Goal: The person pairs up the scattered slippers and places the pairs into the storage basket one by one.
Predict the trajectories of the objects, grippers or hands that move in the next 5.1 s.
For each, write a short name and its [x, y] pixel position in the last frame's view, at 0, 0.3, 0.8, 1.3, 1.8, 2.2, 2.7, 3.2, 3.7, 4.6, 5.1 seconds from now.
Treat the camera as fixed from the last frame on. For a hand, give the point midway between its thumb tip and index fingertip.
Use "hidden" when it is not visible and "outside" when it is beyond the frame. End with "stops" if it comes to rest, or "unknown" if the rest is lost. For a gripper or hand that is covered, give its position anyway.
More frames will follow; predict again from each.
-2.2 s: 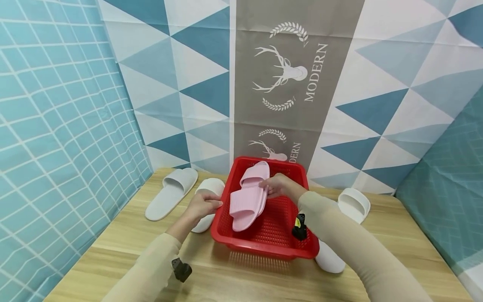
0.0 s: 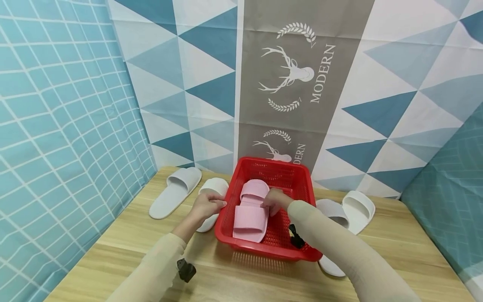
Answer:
light gray slipper: [175, 192] [175, 192] [175, 192] [175, 192] [175, 192] [175, 192] [175, 192] [179, 191] [179, 192] [180, 205] [180, 216]
left hand: [220, 204] [220, 204] [220, 202] [220, 204] [212, 203] [193, 198] [173, 203] [166, 209] [165, 214] [166, 231] [171, 246]
right hand: [259, 209] [259, 206] [263, 205] [269, 206] [280, 209] [301, 201] [325, 201] [329, 210] [323, 212] stops

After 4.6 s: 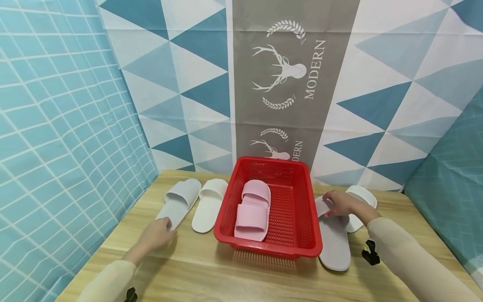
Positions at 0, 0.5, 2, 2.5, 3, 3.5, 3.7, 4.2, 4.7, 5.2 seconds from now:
light gray slipper: [177, 206] [177, 217] [175, 222] [175, 221] [175, 221] [175, 221] [172, 224] [171, 226] [176, 232] [174, 236]
light gray slipper: [333, 232] [333, 232] [333, 232] [333, 232] [334, 232] [332, 233] [333, 233] [334, 235] [339, 238] [344, 244]
left hand: [166, 232] [171, 247] [176, 203] [175, 204] [175, 205] [173, 205] [170, 206] [167, 207] [164, 211] [157, 217]
right hand: [322, 210] [322, 209] [326, 206] [323, 208] [322, 209] [323, 209] [325, 210] [329, 212] [339, 216] [347, 221]

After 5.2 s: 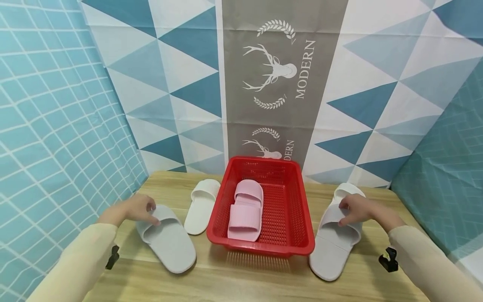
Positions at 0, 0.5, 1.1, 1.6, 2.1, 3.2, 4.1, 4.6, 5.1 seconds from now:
light gray slipper: [166, 238] [165, 242] [166, 241] [168, 227] [165, 206] [167, 192] [174, 191] [180, 191] [186, 193]
light gray slipper: [335, 241] [339, 248] [343, 248] [352, 235] [360, 217] [354, 200] [340, 197] [333, 198] [328, 199]
left hand: [149, 219] [146, 225] [144, 223] [141, 214] [134, 199] [134, 190] [141, 189] [147, 189] [151, 191]
right hand: [338, 218] [343, 225] [351, 228] [366, 220] [382, 207] [384, 197] [369, 196] [362, 198] [357, 199]

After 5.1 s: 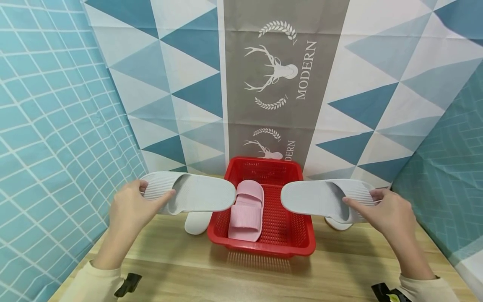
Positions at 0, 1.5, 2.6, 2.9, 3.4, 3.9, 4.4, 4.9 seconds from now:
light gray slipper: [187, 193] [196, 204] [201, 204] [203, 204] stops
light gray slipper: [329, 200] [318, 213] [308, 214] [305, 214] [304, 214] [301, 215] [297, 214] [294, 214]
left hand: [153, 191] [163, 202] [169, 202] [170, 202] [173, 202] [176, 203] stops
right hand: [359, 199] [343, 210] [330, 211] [327, 211] [326, 211] [323, 212] [320, 212] [316, 212]

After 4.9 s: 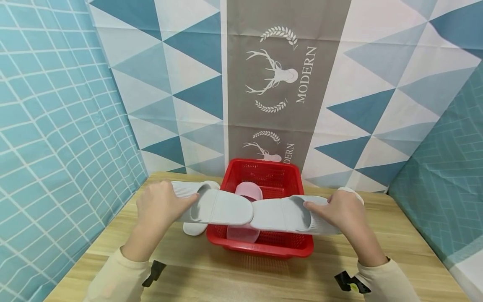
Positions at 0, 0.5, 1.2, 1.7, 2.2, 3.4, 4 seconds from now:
light gray slipper: [207, 204] [210, 204] [214, 204] [217, 205] [221, 206] [231, 208] [238, 209]
light gray slipper: [294, 215] [289, 213] [287, 214] [285, 214] [283, 213] [284, 215] [289, 216]
left hand: [178, 201] [181, 201] [186, 201] [191, 202] [195, 203] [206, 204] [213, 204]
right hand: [315, 213] [310, 211] [308, 211] [305, 211] [303, 211] [297, 211] [295, 211]

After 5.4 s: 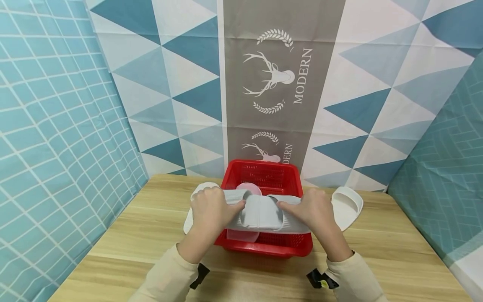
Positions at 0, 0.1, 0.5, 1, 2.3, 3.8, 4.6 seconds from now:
light gray slipper: [248, 211] [249, 210] [250, 211] [252, 211] [260, 210] [257, 197] [248, 196]
left hand: [226, 204] [227, 205] [230, 207] [234, 207] [245, 209] [242, 200] [225, 194]
right hand: [286, 207] [286, 205] [284, 206] [283, 211] [285, 208] [285, 205] [283, 192]

